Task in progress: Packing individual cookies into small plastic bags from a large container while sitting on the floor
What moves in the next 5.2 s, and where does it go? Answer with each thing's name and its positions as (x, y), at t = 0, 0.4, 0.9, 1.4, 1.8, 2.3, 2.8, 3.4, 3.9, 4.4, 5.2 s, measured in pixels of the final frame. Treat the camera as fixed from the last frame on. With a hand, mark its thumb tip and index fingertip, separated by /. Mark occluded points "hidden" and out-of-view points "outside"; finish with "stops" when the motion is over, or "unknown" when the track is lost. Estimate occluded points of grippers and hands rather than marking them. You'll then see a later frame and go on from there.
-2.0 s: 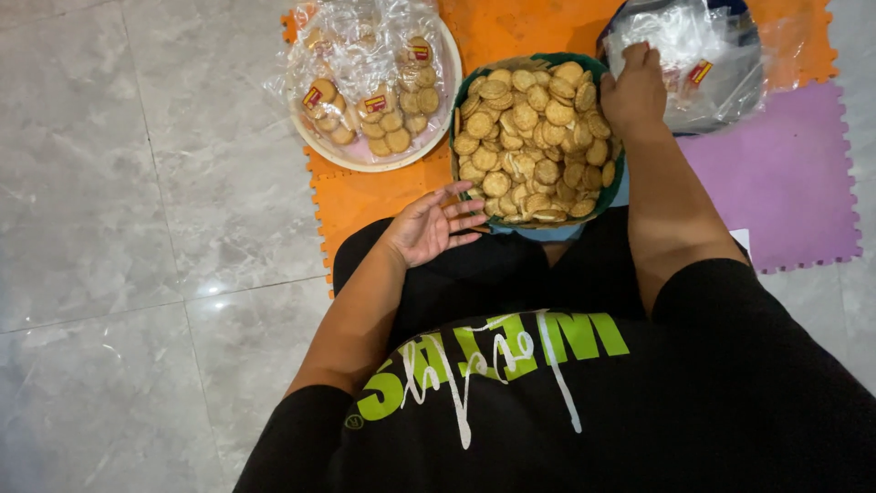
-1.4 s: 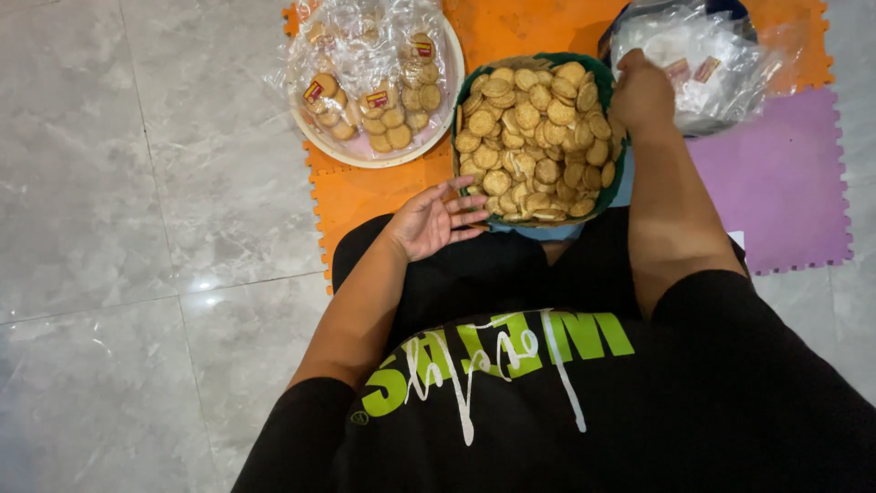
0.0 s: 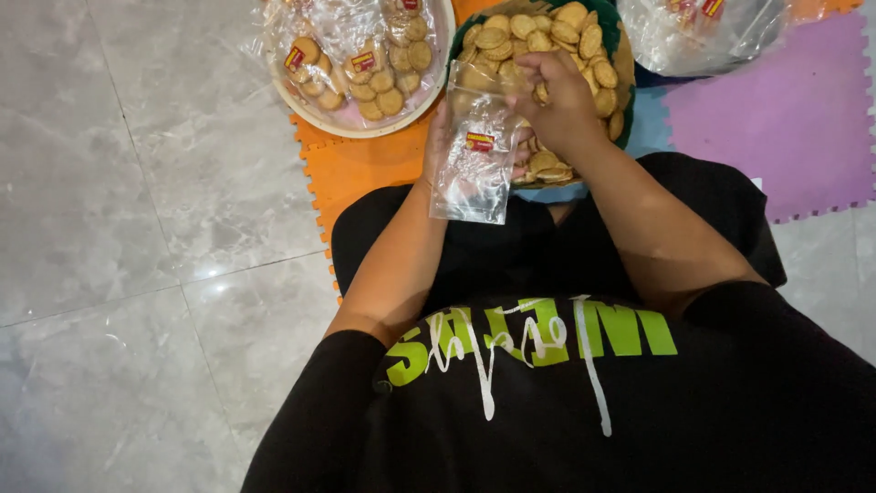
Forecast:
small clear plastic bag with red label: (475, 142) (488, 151) (508, 142) (478, 110) (448, 103) (460, 109) (464, 113) (482, 125) (487, 131) (484, 91) (486, 97)
round golden cookie: hidden hidden hidden hidden hidden hidden (531, 51) (527, 55) (521, 98) (525, 72) (477, 102)
left hand: (446, 103)/(512, 102) (470, 114)/(514, 123) (492, 151)/(502, 116) (445, 111)/(484, 99) (409, 100)/(459, 85) (417, 103)/(454, 92) (421, 105)/(463, 100) (443, 110)/(493, 126) (452, 116)/(497, 140) (411, 113)/(458, 102) (467, 134)/(471, 131)
right hand: (514, 102)/(518, 67) (506, 130)/(509, 119) (533, 119)/(542, 114) (545, 52)/(546, 38) (504, 133)/(505, 125) (495, 151)/(494, 146) (540, 64)/(550, 32) (538, 57)/(543, 34) (517, 78)/(518, 74) (517, 88)/(527, 49) (517, 111)/(513, 101)

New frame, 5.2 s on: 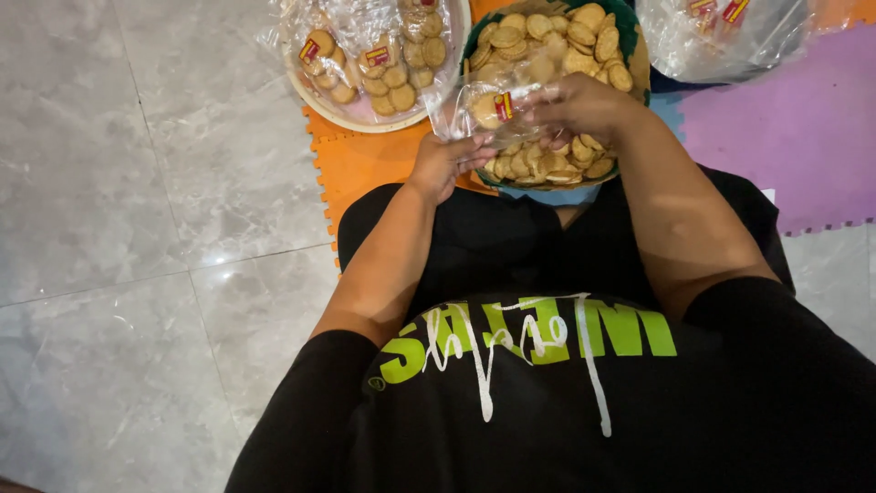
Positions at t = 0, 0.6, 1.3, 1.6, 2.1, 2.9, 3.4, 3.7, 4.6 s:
small clear plastic bag with red label: (498, 105) (494, 109) (473, 91) (475, 93) (477, 92) (484, 96) (486, 95) (496, 102) (498, 103)
round golden cookie: (489, 110) (474, 105) (452, 97) (452, 100) (454, 100) (460, 102) (459, 98) (468, 101) (477, 100)
round golden cookie: hidden hidden hidden hidden (573, 52) (554, 64) (534, 82) (525, 98) (509, 115)
left hand: (477, 142)/(482, 139) (470, 129)/(474, 128) (450, 123)/(455, 123) (452, 125)/(456, 126) (455, 124)/(456, 124) (461, 126)/(461, 128) (458, 123)/(460, 127) (466, 126)/(469, 129) (472, 128)/(476, 128)
right hand: (529, 120)/(525, 111) (531, 125)/(512, 109) (565, 81)/(590, 60) (577, 81)/(589, 74) (578, 61)/(585, 27) (558, 71)/(567, 45) (543, 76)/(550, 63) (532, 98)/(518, 77) (522, 121)/(523, 95)

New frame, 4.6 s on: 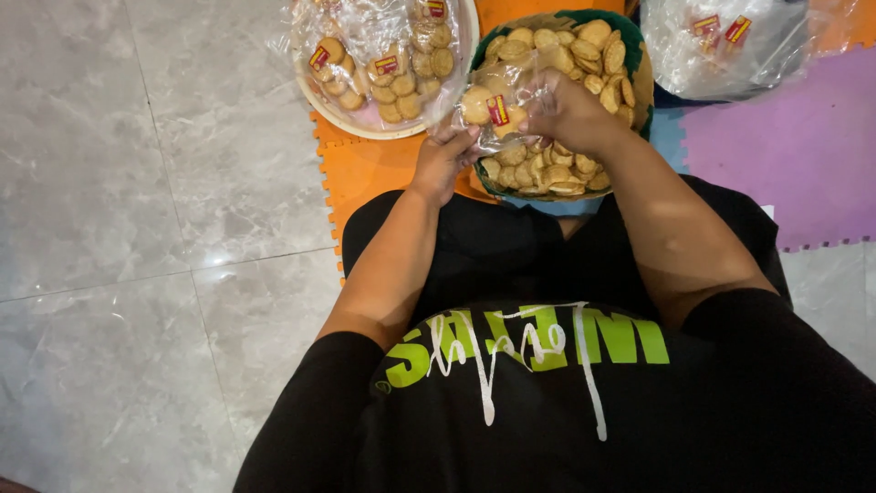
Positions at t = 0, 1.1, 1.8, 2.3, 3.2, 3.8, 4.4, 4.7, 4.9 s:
small clear plastic bag with red label: (498, 107) (497, 107) (501, 128) (506, 137) (517, 84) (461, 71) (480, 91) stops
round golden cookie: (478, 104) (473, 105) (481, 130) (478, 146) (468, 106) (425, 105) (436, 113) stops
round golden cookie: (509, 119) (503, 119) (497, 141) (498, 155) (475, 124) (435, 119) (443, 128) stops
left hand: (472, 132)/(476, 132) (469, 128)/(473, 128) (417, 102)/(468, 98) (503, 139)/(502, 139) (453, 109)/(459, 106) (416, 110)/(427, 104) (423, 105)/(429, 112) (423, 102)/(434, 109) (423, 101)/(435, 108)
right hand: (522, 126)/(523, 100) (525, 128)/(513, 103) (532, 130)/(523, 124) (520, 126)/(525, 122) (550, 61)/(555, 61) (532, 92)/(535, 90) (493, 143)/(505, 141) (494, 134)/(501, 139) (495, 125)/(500, 135)

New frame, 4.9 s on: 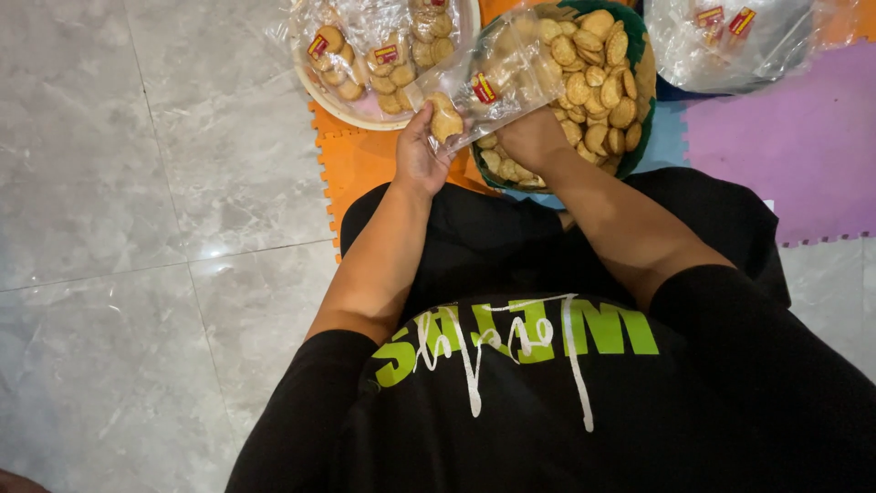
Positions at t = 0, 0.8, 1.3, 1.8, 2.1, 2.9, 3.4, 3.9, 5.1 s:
small clear plastic bag with red label: (485, 86) (486, 90) (481, 88) (480, 86) (481, 85) (482, 85) (489, 93) (488, 90) (499, 97)
round golden cookie: (439, 108) (422, 100) (418, 100) (416, 99) (416, 99) (416, 97) (431, 102) (425, 100) (447, 107)
round golden cookie: hidden hidden (574, 32) (572, 28) (569, 32) (558, 43) (564, 42) (529, 81) (491, 110)
left hand: (426, 98)/(438, 105) (437, 102)/(433, 102) (432, 107)/(435, 98) (431, 105)/(435, 96) (431, 106)/(436, 96) (432, 103)/(433, 92) (440, 107)/(440, 97) (438, 104)/(444, 95) (466, 117)/(465, 101)
right hand: (499, 122)/(503, 132) (496, 113)/(500, 111) (584, 39)/(598, 16) (584, 35)/(584, 21) (572, 43)/(591, 14) (558, 50)/(576, 22) (559, 48)/(568, 22) (538, 74)/(534, 56) (523, 119)/(516, 110)

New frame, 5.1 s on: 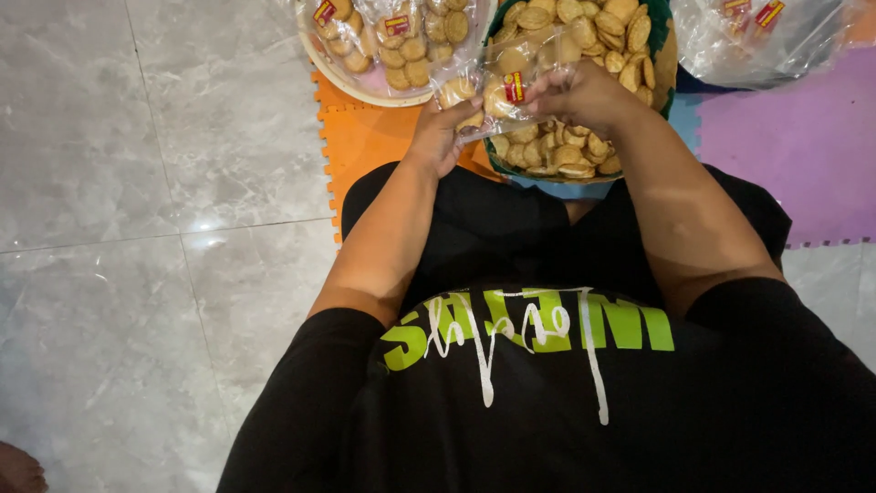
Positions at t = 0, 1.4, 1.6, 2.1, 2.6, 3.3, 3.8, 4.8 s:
small clear plastic bag with red label: (511, 85) (510, 81) (511, 81) (512, 83) (512, 87) (477, 52) (480, 62) (499, 69)
round golden cookie: (456, 93) (458, 96) (459, 97) (461, 99) (460, 101) (430, 82) (430, 86) (443, 92)
round golden cookie: (468, 116) (474, 119) (477, 119) (479, 123) (478, 126) (452, 104) (451, 110) (460, 114)
round golden cookie: (502, 99) (490, 85) (492, 85) (490, 86) (488, 91) (454, 63) (454, 70) (470, 77)
left hand: (476, 104)/(474, 87) (465, 87)/(484, 93) (468, 87)/(485, 95) (491, 111)/(489, 101) (487, 111)/(491, 108) (451, 81)/(462, 79) (449, 88)/(461, 83) (462, 96)/(471, 93)
right hand: (534, 110)/(528, 100) (516, 98)/(513, 89) (517, 97)/(517, 91) (526, 99)/(522, 81) (541, 107)/(522, 84) (585, 26)/(574, 37) (494, 125)/(487, 108) (592, 22)/outside

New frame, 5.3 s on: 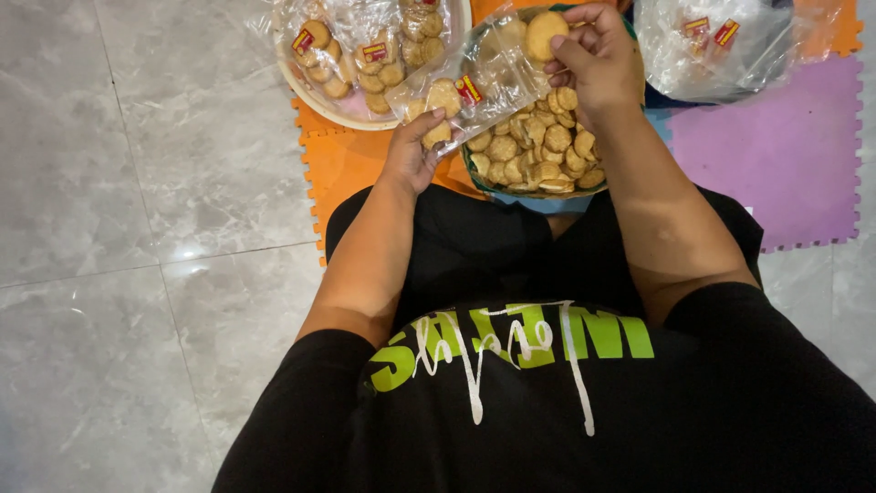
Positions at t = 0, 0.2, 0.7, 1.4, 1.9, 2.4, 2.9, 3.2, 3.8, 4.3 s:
small clear plastic bag with red label: (471, 88) (472, 90) (477, 98) (481, 102) (481, 98) (481, 101) (483, 99) (484, 102) stops
round golden cookie: (443, 97) (445, 100) (451, 103) (455, 104) (458, 100) (457, 103) (461, 101) stops
round golden cookie: (546, 36) (541, 46) (518, 87) (502, 103) (495, 101) (494, 106) (489, 106) (479, 115) (473, 118) (475, 125)
right hand: (558, 41)/(567, 19) (551, 47)/(554, 23) (524, 76)/(515, 61) (511, 116)/(496, 81) (506, 112)/(498, 79) (512, 113)/(500, 89) (509, 112)/(505, 86) (509, 122)/(495, 98) (514, 122)/(499, 106) (520, 129)/(497, 110)

